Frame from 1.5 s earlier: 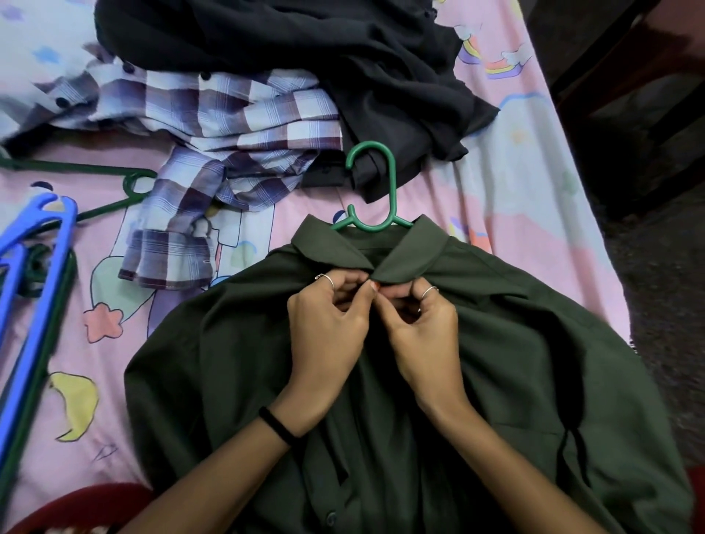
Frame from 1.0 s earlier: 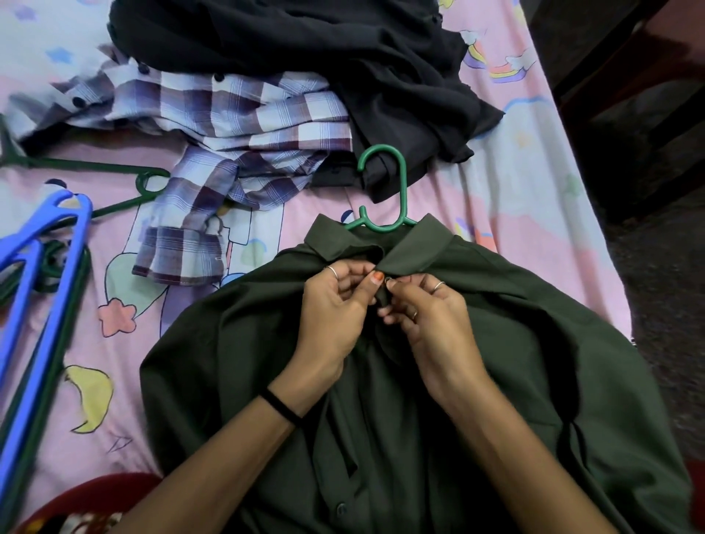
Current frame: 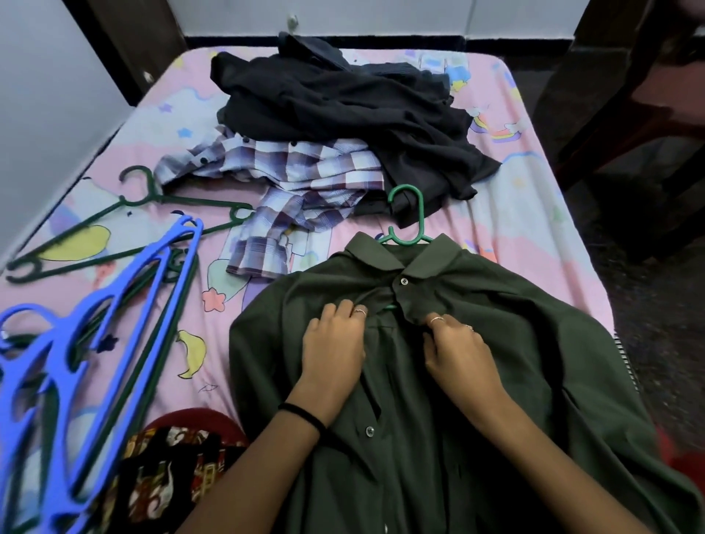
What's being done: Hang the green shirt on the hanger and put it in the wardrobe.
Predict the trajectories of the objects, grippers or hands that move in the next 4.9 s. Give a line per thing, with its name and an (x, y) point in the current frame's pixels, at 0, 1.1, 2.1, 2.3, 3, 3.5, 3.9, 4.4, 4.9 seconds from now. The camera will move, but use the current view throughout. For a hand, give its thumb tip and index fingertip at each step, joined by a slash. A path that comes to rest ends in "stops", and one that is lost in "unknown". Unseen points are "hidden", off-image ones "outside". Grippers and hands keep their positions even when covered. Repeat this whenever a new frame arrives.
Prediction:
dark green button-up shirt: (413, 396) (405, 379) (409, 386) (412, 382) (421, 399) (421, 393) (418, 396) (414, 395) (420, 393)
left hand: (356, 348)/(360, 320) (349, 320)/(343, 306) (345, 315)/(354, 313) (374, 323)/(380, 318) (413, 346)/(418, 337) (414, 342)/(416, 331) (410, 340)/(414, 334) (414, 330)/(409, 328) (417, 315)/(412, 310)
right hand: (432, 332)/(426, 318) (415, 333)/(418, 335) (418, 329)/(421, 331) (422, 323)/(430, 330) (419, 347)/(424, 350) (430, 333)/(418, 340) (419, 340)/(418, 339) (419, 334)/(423, 339) (436, 324)/(441, 326)

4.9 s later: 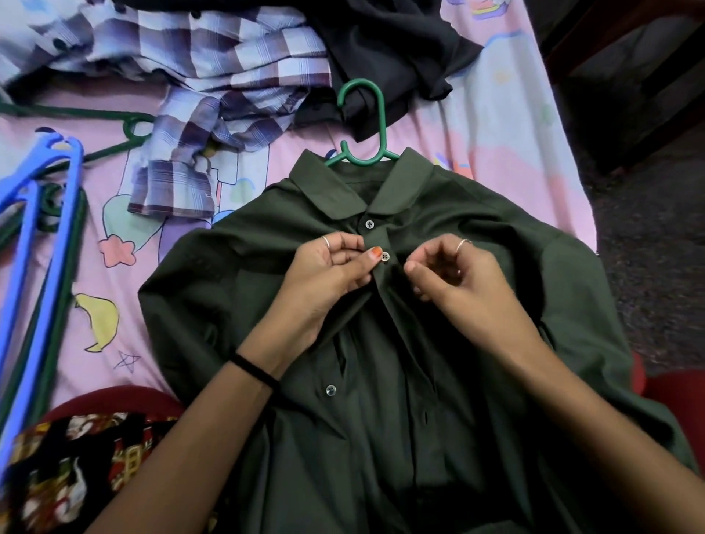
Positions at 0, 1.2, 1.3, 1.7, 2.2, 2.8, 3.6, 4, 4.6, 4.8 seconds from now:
dark green button-up shirt: (386, 347) (395, 371) (390, 372) (387, 364) (390, 364) (398, 364) (396, 355) stops
left hand: (380, 255)/(374, 249) (322, 300)/(330, 302) (320, 297)/(319, 291) (355, 311)/(358, 304) (361, 323)/(369, 311) (385, 335)/(389, 323) (394, 340)/(396, 336) (399, 340)/(401, 337) (388, 329)/(392, 322) (391, 329)/(395, 322)
right hand: (403, 264)/(409, 268) (399, 325)/(411, 311) (373, 346)/(388, 302) (397, 316)/(394, 312) (404, 336)/(393, 315) (400, 350)/(413, 357) (397, 347)/(412, 352) (396, 342)/(409, 348) (401, 333)/(384, 334) (399, 333)/(393, 333)

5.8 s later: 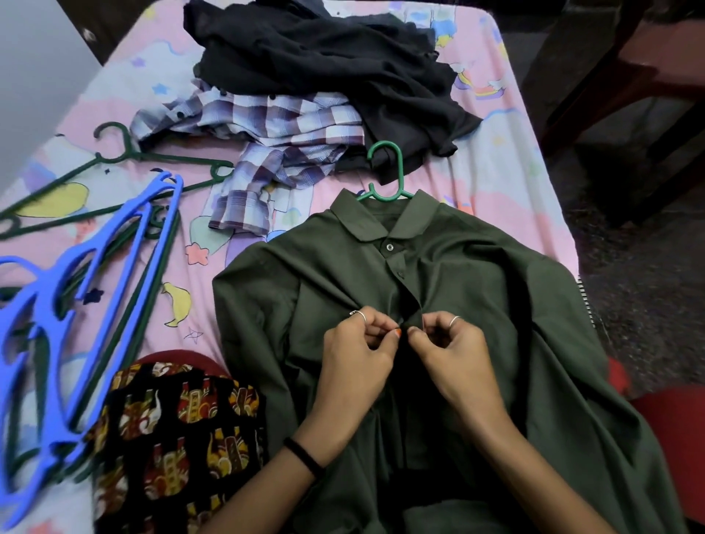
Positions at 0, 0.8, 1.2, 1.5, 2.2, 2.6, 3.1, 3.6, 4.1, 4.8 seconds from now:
dark green button-up shirt: (402, 363) (409, 378) (408, 390) (406, 390) (410, 398) (419, 409) (430, 402) (436, 413) (436, 415) (434, 440)
left hand: (396, 331)/(399, 332) (394, 337)/(401, 328) (389, 337)/(398, 331) (389, 335)/(395, 326) (395, 330)/(391, 319) (428, 255)/(418, 240) (434, 272)/(437, 264) (424, 373)/(418, 358) (408, 378)/(412, 378) (414, 402)/(418, 399)
right hand: (406, 329)/(415, 336) (405, 330)/(404, 334) (413, 335)/(399, 349) (402, 340)/(398, 343) (409, 334)/(416, 334) (396, 376)/(442, 334) (466, 362)/(463, 356) (459, 365)/(469, 373) (441, 385)/(455, 392) (427, 399)/(442, 407)

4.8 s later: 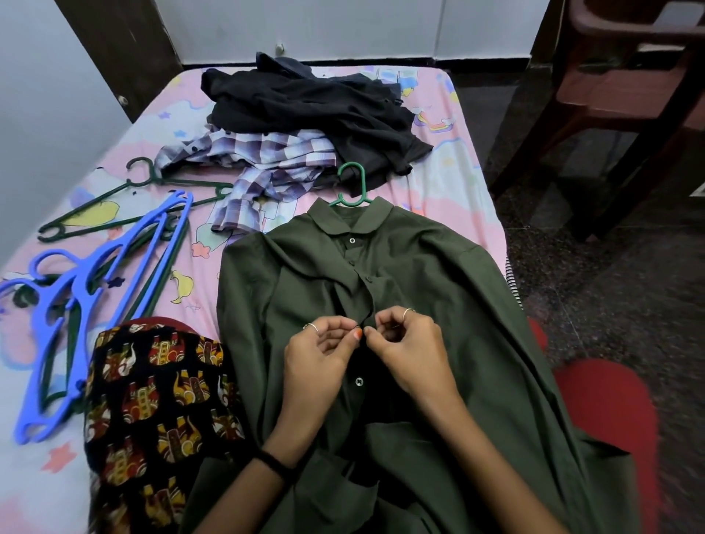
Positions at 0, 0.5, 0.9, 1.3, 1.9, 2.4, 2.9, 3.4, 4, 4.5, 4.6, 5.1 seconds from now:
dark green button-up shirt: (369, 358) (370, 362) (370, 363) (371, 365) (381, 355) (390, 354) (398, 370) (403, 369) (397, 376) stops
left hand: (356, 333)/(356, 325) (359, 326)/(362, 319) (360, 329)/(363, 321) (371, 317)/(368, 320) (376, 274)/(367, 267) (408, 260)/(400, 259) (404, 360)/(404, 353) (399, 371)/(397, 370) (392, 348)/(403, 340) (393, 346)/(396, 337) (393, 346)/(397, 338) (393, 341)/(397, 330)
right hand: (365, 330)/(373, 331) (368, 326)/(368, 326) (371, 334)/(368, 334) (369, 325)/(373, 332) (384, 284)/(405, 283) (415, 333)/(422, 336) (423, 346)/(426, 349) (419, 349)/(427, 354) (409, 349)/(424, 354) (397, 348)/(407, 351) (396, 347)/(404, 346) (407, 335)/(401, 339)

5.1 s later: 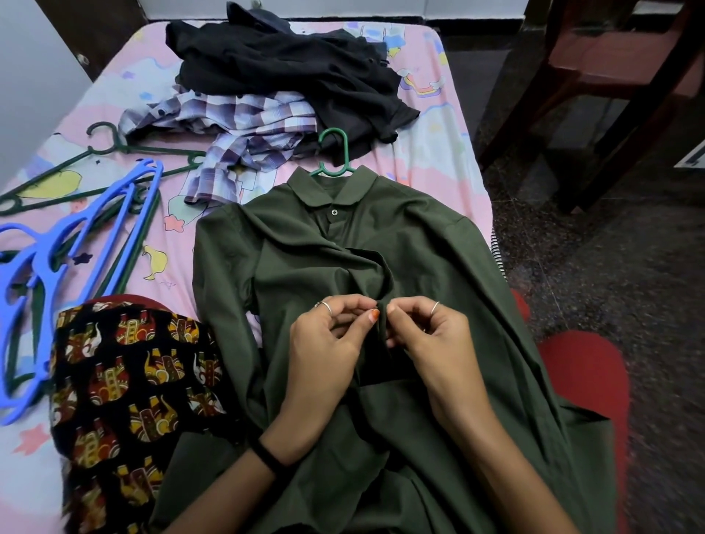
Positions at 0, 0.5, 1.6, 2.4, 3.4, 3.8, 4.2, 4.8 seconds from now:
dark green button-up shirt: (377, 348) (374, 350) (366, 317) (372, 341) (384, 343) stops
left hand: (373, 313)/(377, 302) (383, 306)/(374, 299) (382, 175)/(370, 174) (405, 248)/(404, 243) (368, 310)/(364, 306) (377, 299)/(365, 293) (376, 295)/(367, 288) (360, 307)/(358, 308)
right hand: (388, 307)/(381, 312) (377, 309)/(378, 307) (362, 372)/(397, 372) (388, 289)/(412, 290) (423, 295)/(430, 283) (419, 294)/(417, 293) (414, 292)/(404, 292) (397, 289)/(408, 310)

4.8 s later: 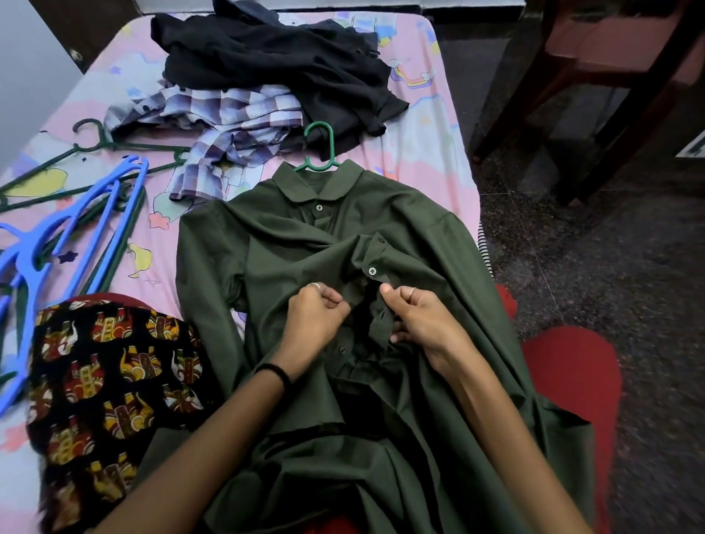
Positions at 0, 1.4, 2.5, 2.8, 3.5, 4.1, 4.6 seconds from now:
dark green button-up shirt: (369, 336) (343, 352) (354, 349) (358, 350) (366, 347) (366, 350) (371, 354)
left hand: (343, 303)/(340, 304) (350, 313)/(350, 298) (362, 293)/(368, 284) (364, 292)/(373, 286) (364, 289)/(367, 283) (362, 295)/(367, 294) (385, 299)/(376, 294)
right hand: (378, 285)/(387, 307) (365, 330)/(364, 320) (376, 290)/(381, 283) (375, 294)/(380, 292) (382, 300)/(372, 298) (375, 305)/(370, 299) (381, 301)/(379, 302)

